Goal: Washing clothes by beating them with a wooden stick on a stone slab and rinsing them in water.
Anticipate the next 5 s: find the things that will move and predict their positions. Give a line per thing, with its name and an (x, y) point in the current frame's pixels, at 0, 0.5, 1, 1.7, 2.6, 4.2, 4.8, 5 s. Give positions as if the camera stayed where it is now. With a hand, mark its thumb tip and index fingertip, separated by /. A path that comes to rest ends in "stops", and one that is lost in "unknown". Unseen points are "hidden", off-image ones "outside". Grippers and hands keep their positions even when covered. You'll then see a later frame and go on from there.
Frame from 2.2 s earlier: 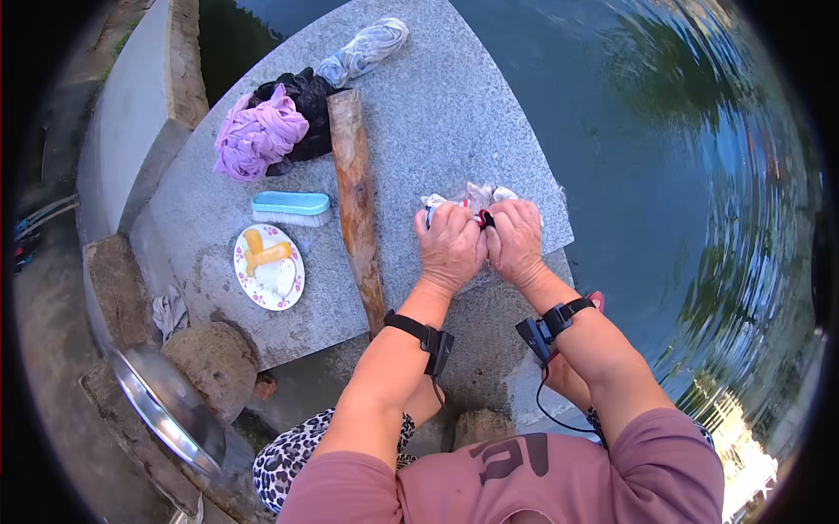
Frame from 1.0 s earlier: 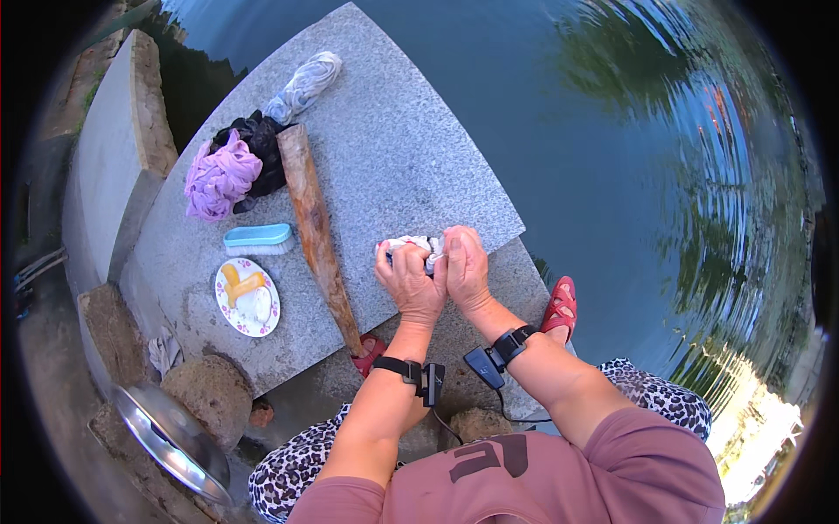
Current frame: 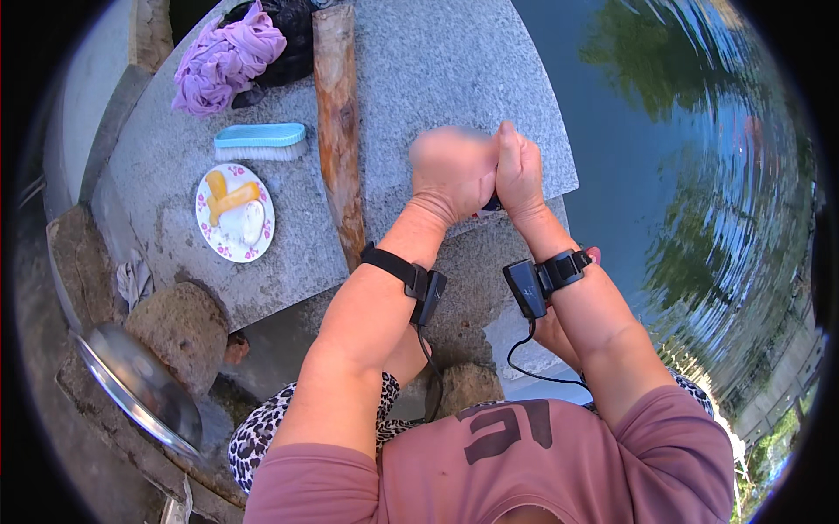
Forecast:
white shirt with red and navy stripes: (490, 199) (497, 176) (605, 108) (593, 151) (581, 162) (779, 181) (479, 124) (474, 128)
left hand: (493, 161)/(481, 164) (478, 114)/(466, 131) (468, 121)/(444, 96) (479, 141)/(457, 104) (478, 142)/(462, 102) (624, 164)/(621, 43) (429, 146)/(418, 107) (450, 88)/(421, 62)
right hand: (504, 123)/(496, 159) (503, 207)/(503, 159) (639, 146)/(637, 129) (584, 176)/(597, 170) (591, 221)/(600, 205) unknown

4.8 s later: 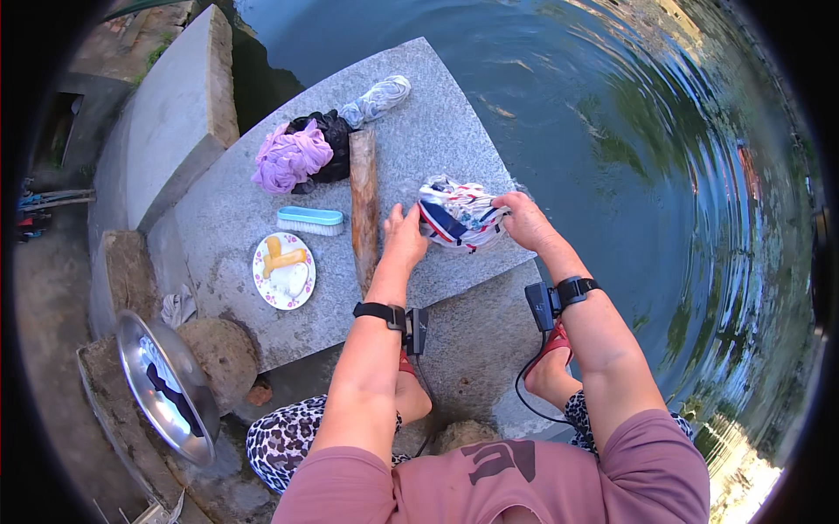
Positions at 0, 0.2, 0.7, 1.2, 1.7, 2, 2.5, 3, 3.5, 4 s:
white shirt with red and navy stripes: (460, 214) (458, 217) (460, 241) (463, 254) (459, 253) (469, 246) (468, 248) (467, 249) (466, 251) (447, 235)
left hand: (426, 232)/(419, 204) (439, 189)/(420, 172) (466, 260)/(456, 255) (460, 211)/(452, 209) (476, 254)/(458, 253) (476, 262)/(464, 263) (479, 246)/(469, 251) (479, 238)/(470, 243) (470, 213)/(461, 224) (429, 229)/(415, 221)
right hand: (501, 212)/(494, 196) (477, 196)/(483, 183) (470, 258)/(470, 247) (463, 208)/(468, 208) (491, 241)/(485, 244) (495, 242)/(483, 263) (487, 223)/(480, 250) (486, 212)/(485, 241) (472, 192)/(473, 215) (461, 257)/(462, 235)

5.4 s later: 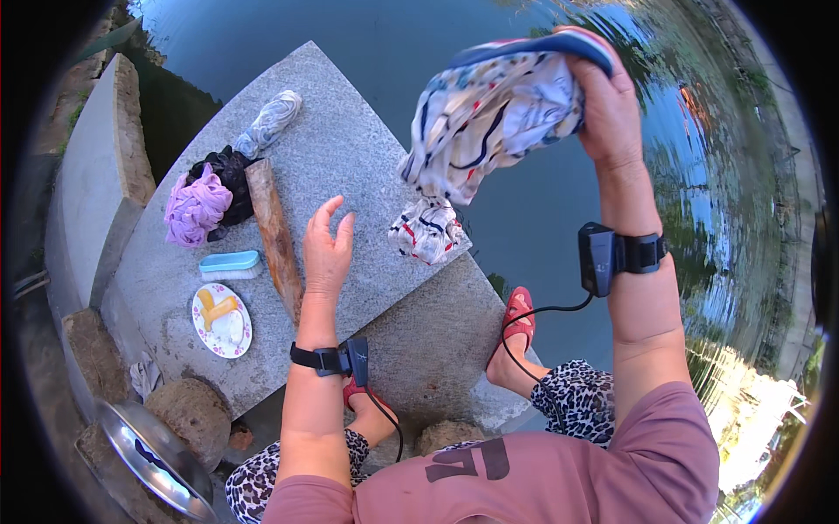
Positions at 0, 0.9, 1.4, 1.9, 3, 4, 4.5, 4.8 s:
white shirt with red and navy stripes: (478, 128) (500, 217) (531, 216) (552, 243) (529, 204) (502, 195) (499, 219) (503, 228)
left hand: (350, 220)/(340, 203) (362, 248)/(344, 222) (369, 246)/(351, 220) unknown
right hand: (568, 61)/(557, 43) (491, 238)/(494, 229) (529, 226)/(532, 226) (592, 282)/(594, 288) (537, 138)/(535, 143) (555, 261)/(570, 232) (506, 287)/(514, 276) (509, 193)/(509, 188)

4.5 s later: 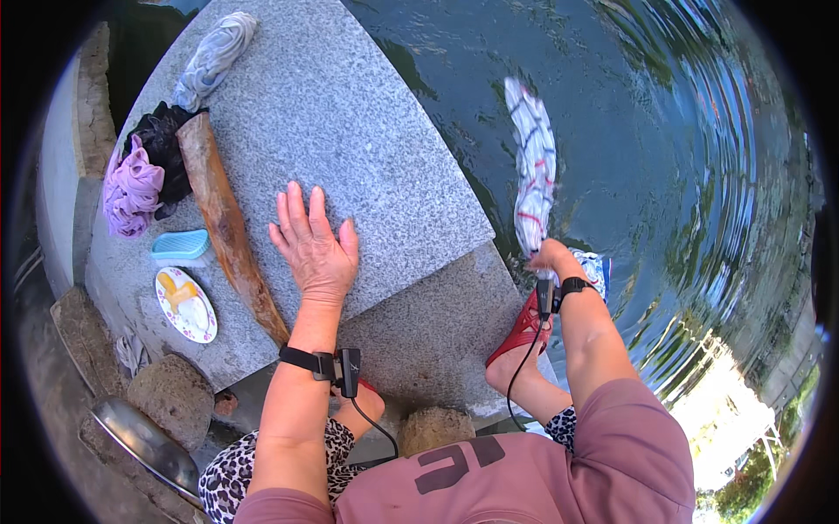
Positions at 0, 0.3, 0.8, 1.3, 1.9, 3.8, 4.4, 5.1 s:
white shirt with red and navy stripes: (534, 177) (538, 194) (553, 172) (514, 131) (574, 231) outside (306, 414) outside
left hand: (344, 223)/(318, 188) (348, 221)/(320, 186) (353, 219)/(326, 183) (354, 220)/(325, 186) (398, 235)/(355, 175) unknown
right hand: (529, 262)/(540, 247) (554, 153)/(555, 145) (547, 245)/(552, 240) (535, 194)/(548, 181) (620, 241)/(619, 229) outside (369, 464)/(308, 441) outside

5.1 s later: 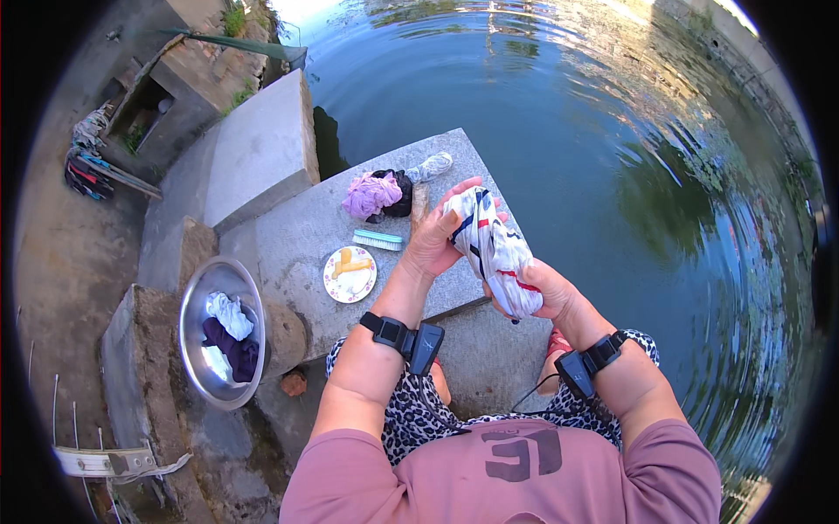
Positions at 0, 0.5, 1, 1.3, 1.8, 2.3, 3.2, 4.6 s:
white shirt with red and navy stripes: (492, 249) (481, 260) (486, 274) (484, 256) (502, 234) (542, 229) (535, 224) (506, 325)
left hand: (460, 210)/(480, 180) (483, 223)/(472, 215) (495, 253)/(483, 239) (494, 231)/(477, 221) (522, 245)/(515, 220) (548, 266)/(539, 246) (486, 201)/(506, 206) (535, 321)/(520, 313)
right hand: (529, 267)/(481, 259) (479, 299)/(495, 241) (489, 307)/(504, 272) (490, 283)/(505, 236) (532, 225)/(497, 237) (583, 194)/(550, 200) (554, 212)/(568, 178) (487, 385)/(486, 379)

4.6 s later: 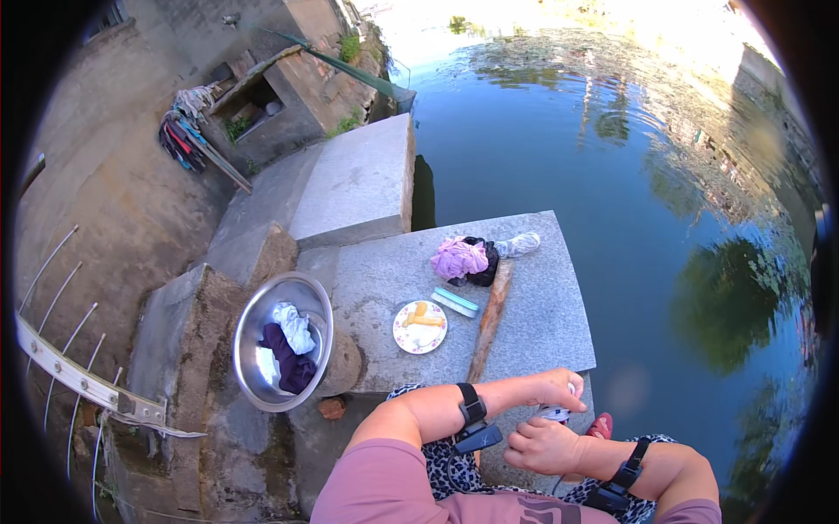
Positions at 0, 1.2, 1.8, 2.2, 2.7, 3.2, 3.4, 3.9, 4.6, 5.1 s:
white shirt with red and navy stripes: (556, 410) (565, 425) (568, 340) (437, 301) (291, 359) (309, 320) (309, 320) (309, 320) (309, 320) hidden
left hand: (583, 411)/(572, 401) (589, 418)/(584, 408) (549, 325)/(545, 315) (401, 302)/(393, 281) (248, 353)/(243, 343) (298, 345)/(288, 336) (326, 365)/(312, 351) (380, 359)/(376, 346) (482, 359)/(472, 348) (483, 366)/(468, 358)
right hand: (524, 460)/(524, 455) (526, 457)/(521, 453) (615, 330)/(591, 339) (591, 366)/(597, 349) (575, 376)/(576, 364) (576, 387)/(577, 376) (573, 387)/(574, 377) (555, 399)/(557, 391) (543, 328)/(547, 317) (540, 256)/(532, 235)

